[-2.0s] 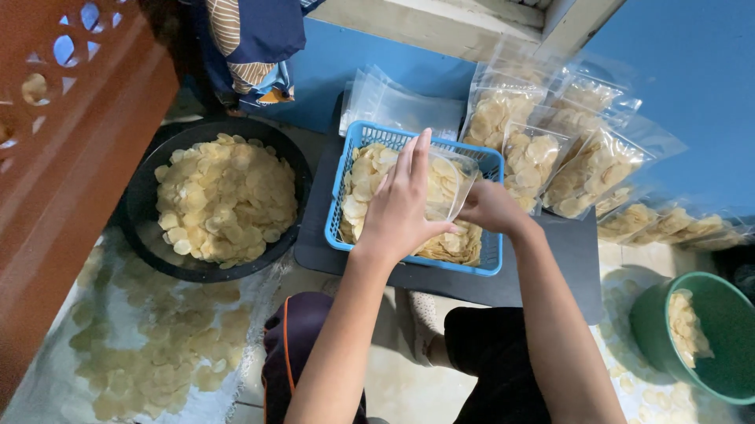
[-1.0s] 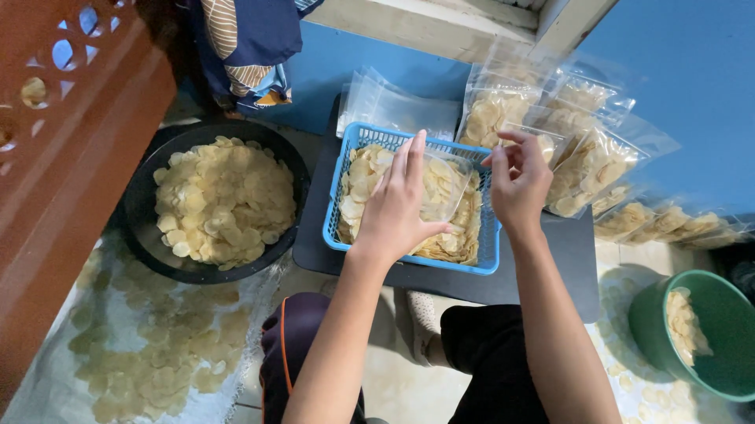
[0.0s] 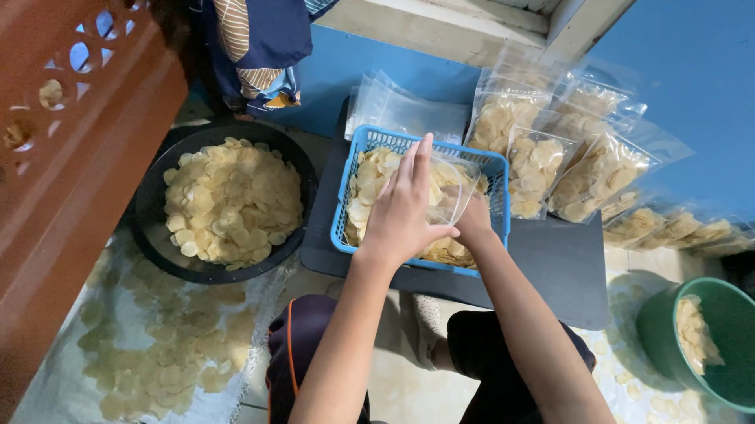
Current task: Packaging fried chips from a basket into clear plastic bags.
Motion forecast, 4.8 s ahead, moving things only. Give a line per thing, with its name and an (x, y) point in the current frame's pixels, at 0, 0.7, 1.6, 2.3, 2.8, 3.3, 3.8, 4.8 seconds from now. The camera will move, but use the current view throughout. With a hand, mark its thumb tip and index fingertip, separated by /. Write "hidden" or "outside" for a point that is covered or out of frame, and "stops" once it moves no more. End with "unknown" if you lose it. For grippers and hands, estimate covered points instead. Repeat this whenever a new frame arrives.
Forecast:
right hand: (445, 208)/(447, 194) (450, 198)/(458, 194) (507, 138)/(507, 156) (467, 181)/(473, 189) (448, 229)/(453, 225) (478, 187)/(482, 173) (463, 170)/(465, 162) (470, 192)/(474, 192)

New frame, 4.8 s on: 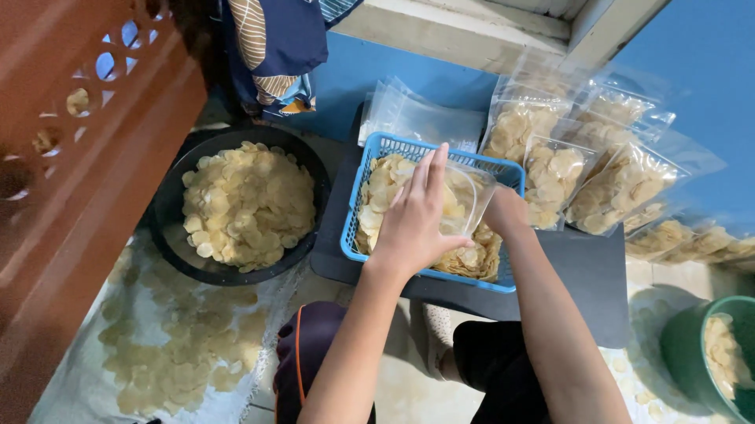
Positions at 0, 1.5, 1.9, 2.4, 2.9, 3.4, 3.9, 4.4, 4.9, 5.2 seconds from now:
right hand: (485, 200)/(489, 201) (491, 189)/(492, 189) (455, 209)/(457, 207) (463, 219)/(457, 213) (528, 146)/(540, 130) (541, 144)/(538, 144) (452, 224)/(458, 206) (474, 206)/(483, 205) (538, 156)/(563, 148) (476, 186)/(474, 196)

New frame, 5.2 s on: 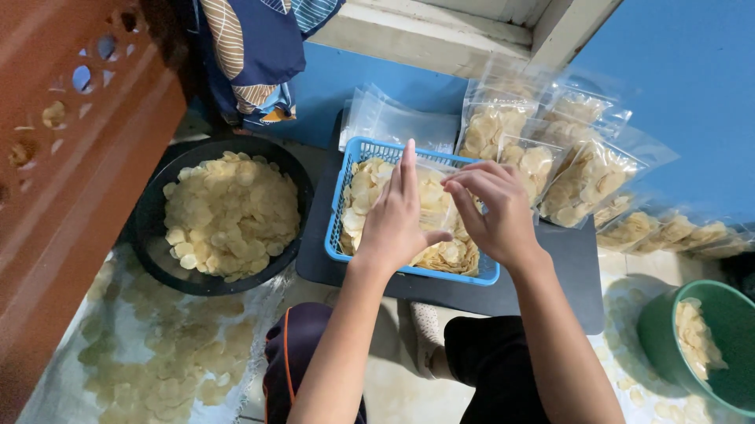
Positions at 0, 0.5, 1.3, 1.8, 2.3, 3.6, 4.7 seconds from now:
clear zip bag partly filled with chips: (429, 200) (425, 205) (445, 193) (454, 184) (438, 178) (492, 160) (491, 150)
left hand: (449, 238)/(410, 138) (414, 216)/(397, 149) (410, 187)/(425, 185) (420, 175)/(426, 165) (463, 200)/(426, 196) (415, 188)/(445, 151) (279, 174)/(342, 118)
right hand: (448, 182)/(447, 192) (453, 196)/(455, 197) (476, 197)/(465, 214) (527, 176)/(496, 195) (449, 207)/(461, 182) (464, 236)/(474, 215) (449, 224)/(470, 190)

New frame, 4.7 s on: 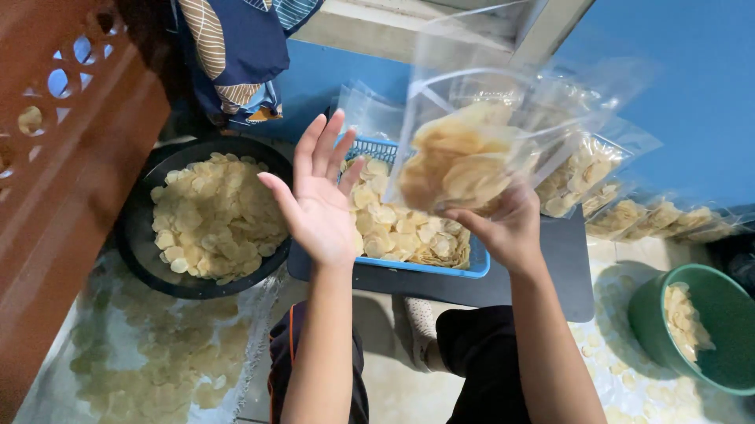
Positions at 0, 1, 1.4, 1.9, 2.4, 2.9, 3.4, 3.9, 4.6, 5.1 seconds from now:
clear zip bag partly filled with chips: (474, 144) (460, 179) (465, 174) (478, 170) (452, 165) (453, 160) (371, 178) (377, 182) (379, 194) (378, 184)
left hand: (259, 174)/(322, 115) (371, 160)/(389, 174) (368, 169)/(411, 202) (340, 174)/(377, 182) (353, 162)/(398, 159) (313, 167)/(365, 179) (438, 218)/(307, 142) (418, 203)/(332, 140) (405, 223)/(354, 147) (397, 212)/(360, 137)
right hand: (435, 218)/(455, 184) (437, 218)/(508, 124) (422, 214)/(474, 147) (437, 217)/(476, 172) (402, 223)/(418, 191) (401, 219)/(415, 193) (401, 225)/(413, 169) (403, 232)/(403, 158) (377, 216)/(363, 193) (426, 228)/(413, 211)

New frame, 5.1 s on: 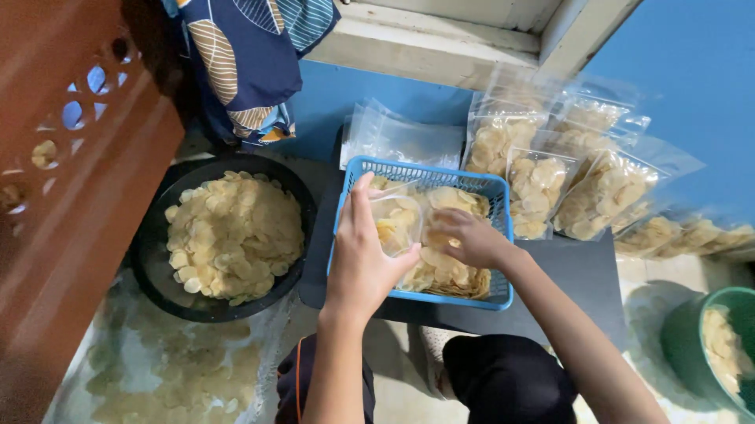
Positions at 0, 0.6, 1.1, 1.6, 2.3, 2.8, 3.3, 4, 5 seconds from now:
clear zip bag partly filled with chips: (393, 221) (397, 222) (399, 233) (398, 233) (400, 228) (403, 230) (402, 231) (403, 230) (414, 232)
left hand: (413, 251)/(373, 172) (415, 236)/(386, 163) (449, 258)/(369, 179) (434, 263)/(365, 180) (433, 265)/(377, 172) (436, 270)/(389, 175) (432, 267)/(388, 176) (432, 266)/(387, 175) (447, 274)/(392, 165)
right hand: (443, 252)/(429, 234) (422, 216)/(419, 201) (402, 267)/(393, 249) (465, 242)/(460, 226) (436, 262)/(436, 242) (441, 272)/(440, 256) (457, 247)/(448, 243) (438, 268)/(443, 261) (467, 197)/(472, 191)

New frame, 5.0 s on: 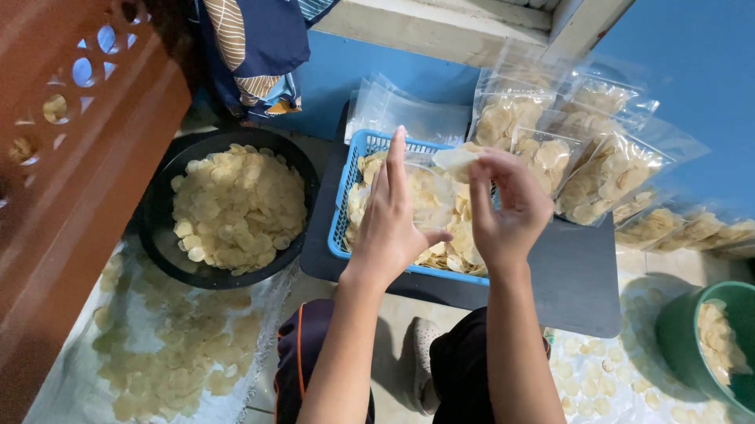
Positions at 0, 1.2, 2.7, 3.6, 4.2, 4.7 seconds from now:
left hand: (449, 240)/(400, 126) (443, 238)/(390, 134) (440, 227)/(409, 148) (425, 235)/(392, 131) (434, 236)/(404, 136) (437, 242)/(408, 138)
right hand: (473, 161)/(478, 155) (447, 193)/(434, 187) (492, 186)/(464, 188) (435, 222)/(442, 216) (433, 239)/(450, 228) (522, 171)/(546, 145)

